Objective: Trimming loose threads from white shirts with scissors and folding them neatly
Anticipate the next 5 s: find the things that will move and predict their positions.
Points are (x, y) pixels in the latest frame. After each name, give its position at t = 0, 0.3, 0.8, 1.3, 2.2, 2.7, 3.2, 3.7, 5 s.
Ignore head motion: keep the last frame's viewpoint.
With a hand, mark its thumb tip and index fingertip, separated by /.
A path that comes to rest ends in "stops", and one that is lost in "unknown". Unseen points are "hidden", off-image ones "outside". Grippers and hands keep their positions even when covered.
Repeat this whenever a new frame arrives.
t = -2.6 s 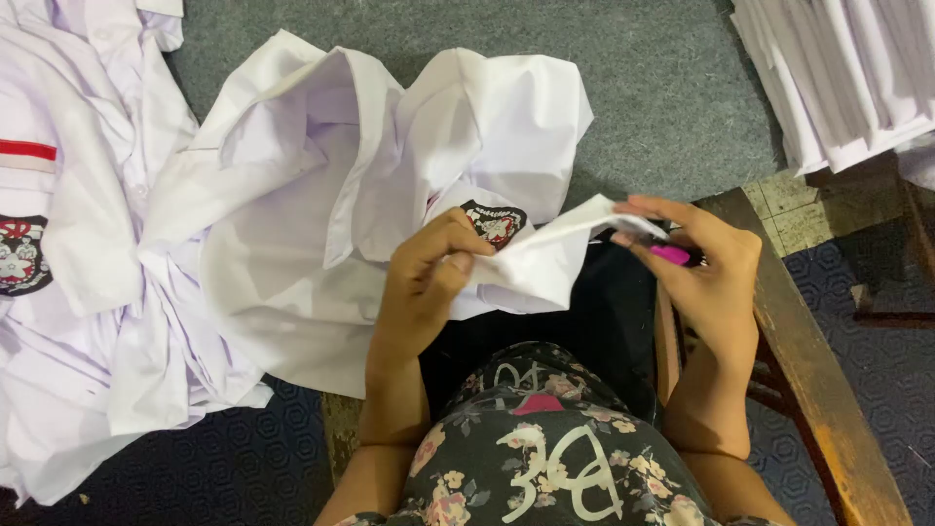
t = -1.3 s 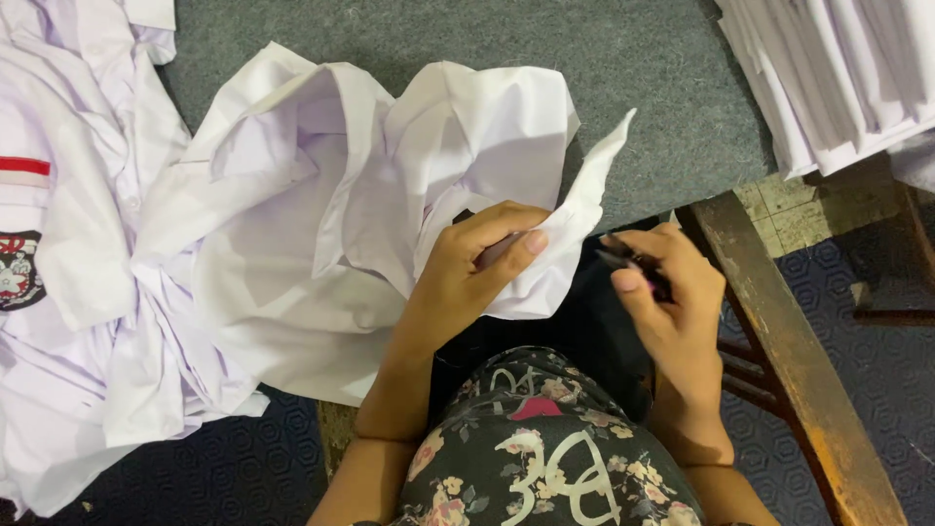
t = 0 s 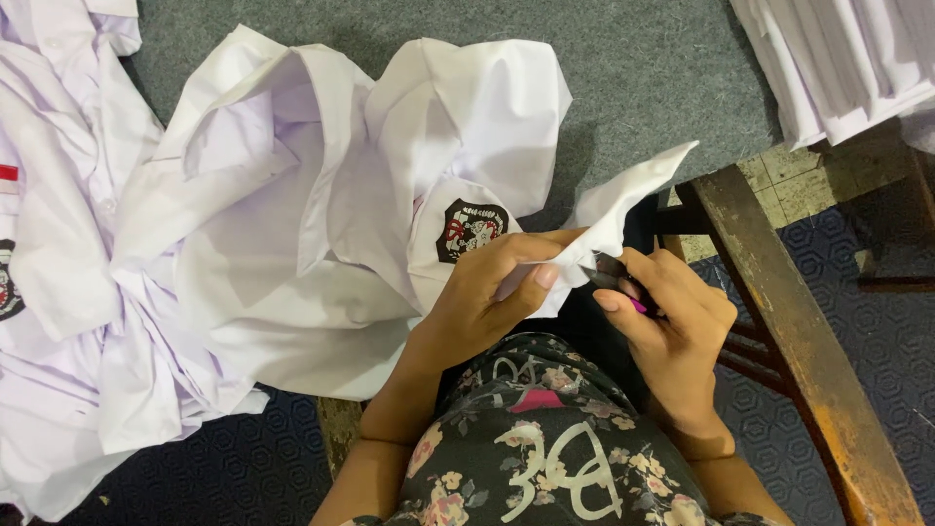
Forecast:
white shirt with badge: (365, 219) (367, 219) (363, 220) (366, 218) (373, 216) (373, 215) (376, 214) (376, 209) (383, 209)
left hand: (550, 273)/(569, 256) (555, 277)/(570, 259) (551, 277)/(575, 256) (566, 274)/(579, 265) (565, 268)/(577, 257) (568, 265)/(578, 252) (560, 261)/(564, 250) (552, 239)/(559, 246) (566, 251)/(577, 247)
right hand: (594, 282)/(615, 259) (605, 276)/(616, 264) (611, 273)/(618, 270) (600, 276)/(610, 269) (642, 263)/(613, 347) (648, 253)/(613, 345) (641, 250)/(615, 340) (634, 262)/(611, 340) (639, 264)/(617, 349)

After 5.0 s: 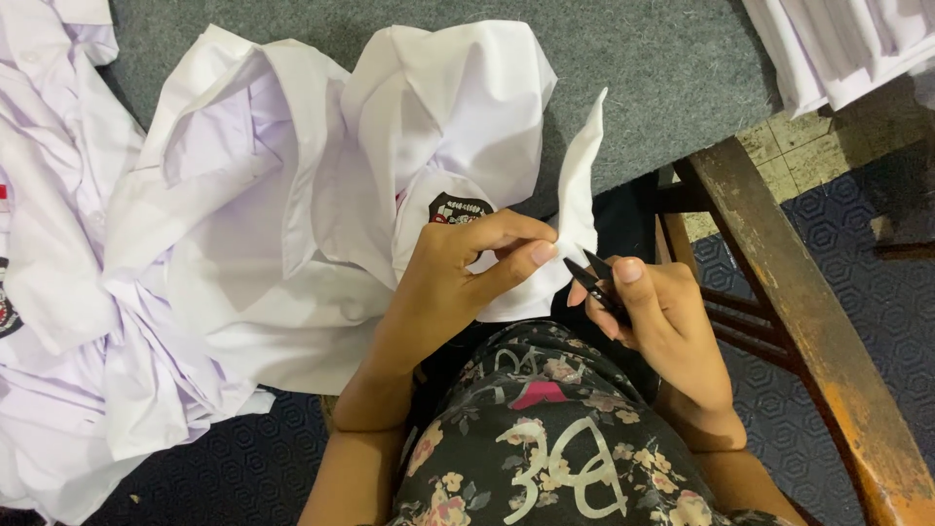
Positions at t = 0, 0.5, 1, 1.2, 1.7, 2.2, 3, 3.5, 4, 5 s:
black and pink thread snips: (600, 288) (603, 293) (600, 296) (599, 296) (607, 298) (596, 310) (622, 304) (655, 315) (596, 349) (676, 292)
left hand: (548, 245)/(561, 239) (553, 252)/(567, 242) (554, 255)/(563, 250) (551, 258)/(562, 255) (561, 296)/(575, 266) (543, 294)/(557, 281) (540, 277)/(556, 257) (566, 287)/(565, 228) (560, 255)/(556, 237) (575, 300)/(573, 265)
right hand: (627, 253)/(610, 340) (631, 263)/(607, 344) (626, 277)/(587, 313) (627, 278)/(585, 308) (626, 263)/(578, 327) (609, 284)/(597, 336) (634, 298)/(599, 314) (583, 273)/(601, 258) (582, 288)/(572, 277) (606, 308)/(622, 251)

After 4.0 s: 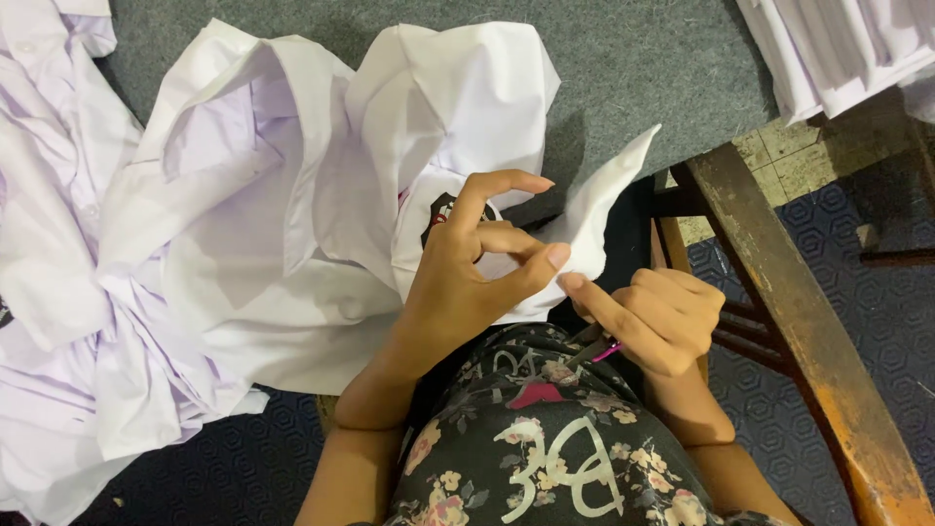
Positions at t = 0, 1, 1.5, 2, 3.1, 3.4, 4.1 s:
black and pink thread snips: (596, 348) (675, 291) (631, 267) (617, 271) (623, 273) (622, 270) hidden
left hand: (563, 253)/(559, 236) (576, 298)/(575, 264) (566, 271)/(568, 248) (573, 271)/(571, 251) (572, 274)/(570, 253) (577, 274)/(575, 251) (564, 275)/(562, 245)
right hand: (583, 287)/(573, 276) (606, 307)/(622, 251) (641, 287)/(609, 252) (607, 278)/(600, 253) (608, 283)/(607, 253) (609, 278)/(608, 255) (693, 242)/(666, 240)

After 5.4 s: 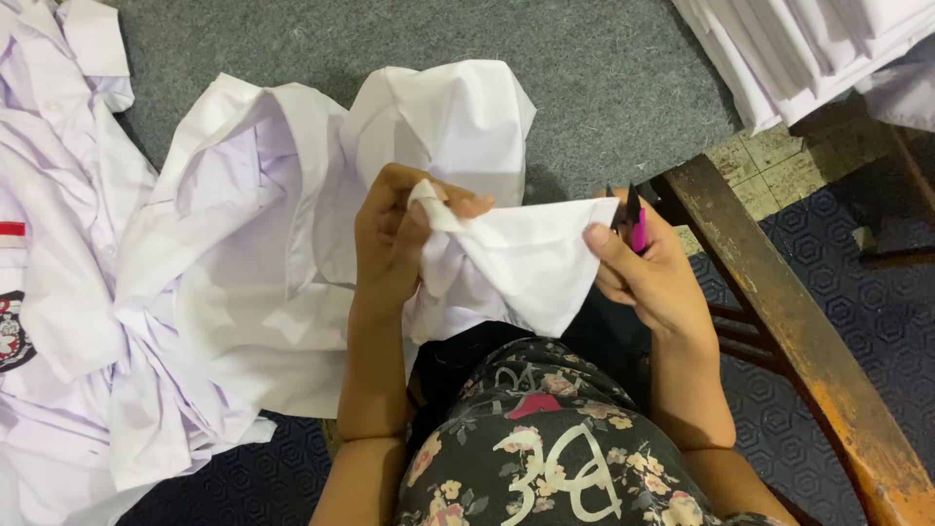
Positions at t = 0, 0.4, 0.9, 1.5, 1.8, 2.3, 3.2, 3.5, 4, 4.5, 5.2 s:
white shirt with badge: (343, 234) (350, 240) (352, 271) (333, 294) (325, 272) (377, 226) (388, 121) (379, 130) (377, 139) (386, 152) (396, 173)
black and pink thread snips: (633, 224) (802, 201) (855, 276) (658, 319) (708, 259) (814, 127) outside (547, 136) (616, 170) (565, 205) (598, 231)
left hand: (426, 204)/(437, 191) (495, 223)/(500, 201) (499, 281)/(508, 246) (511, 338)/(524, 326) (494, 257)/(496, 246) (425, 254)/(406, 197) unknown
right hand: (590, 232)/(592, 212) (736, 184)/(758, 186) (784, 236)/(818, 243) (571, 301)/(641, 297) (640, 222)/(698, 237) (744, 77)/(791, 126) outside (512, 149)/(545, 134) (579, 175)/(592, 167) (560, 193)/(554, 201) (582, 209)/(573, 230)

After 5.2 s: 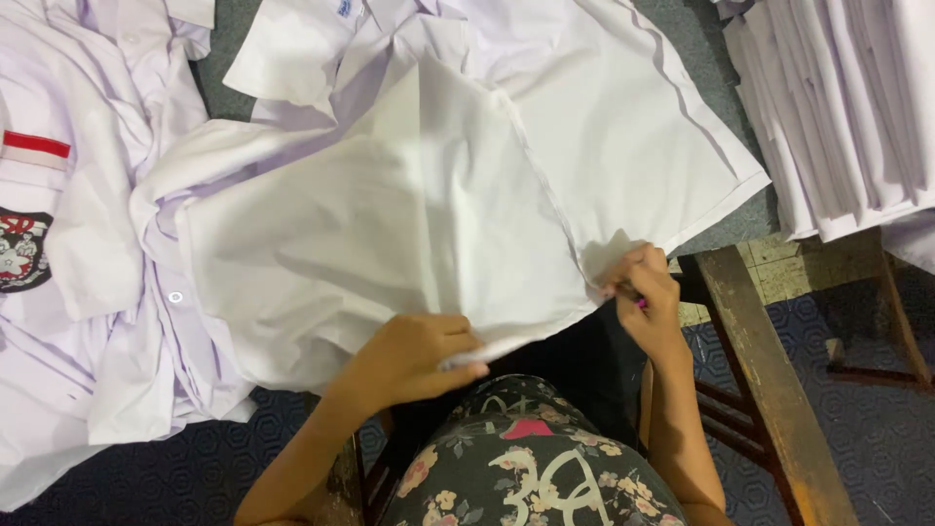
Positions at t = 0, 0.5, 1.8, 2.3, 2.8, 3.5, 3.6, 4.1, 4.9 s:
white shirt with badge: (460, 197) (473, 197) (410, 172) (393, 184) (386, 188) (489, 117) (491, 121) (492, 126) (443, 138)
black and pink thread snips: (638, 300) (741, 256) (561, 346) (636, 257) (708, 170) stops
left hand: (481, 371)/(476, 351) (491, 339)/(498, 286) (380, 224)/(372, 209) (310, 263)/(282, 257) (283, 223)/(269, 209) (290, 181)/(282, 167) (286, 153)/(278, 140) (315, 98)/(320, 86) (145, 210)/(125, 201)
right hand: (620, 273)/(609, 291) (720, 234)/(725, 230) (530, 336)/(515, 312) (671, 154)/(702, 124) (443, 235)/(443, 194) (674, 58)/(672, 67) (649, 162)/(640, 190) (531, 307)/(518, 293) (766, 139)/(754, 137)

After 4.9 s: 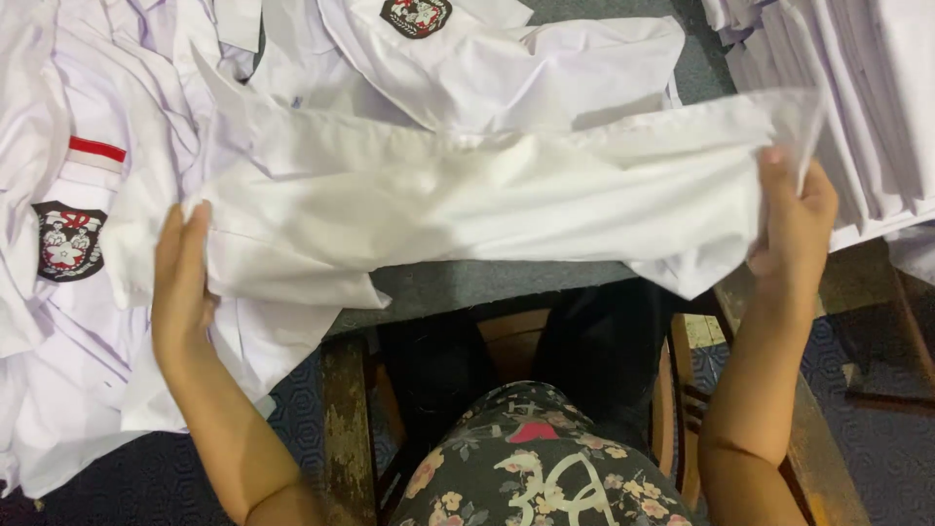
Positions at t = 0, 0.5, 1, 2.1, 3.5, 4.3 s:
white shirt with badge: (467, 153) (475, 162) (458, 14) (483, 133) (478, 145) (453, 144)
left hand: (196, 211)/(175, 205) (285, 266)/(282, 244) (298, 22)/(314, 14) (333, 315)/(251, 263) (264, 237)/(251, 238) (247, 85)/outside
right hand: (769, 156)/(759, 156) (661, 297)/(657, 285) outside/(637, 15) (761, 166)/(768, 154) (715, 168)/(735, 174) outside/(655, 6)

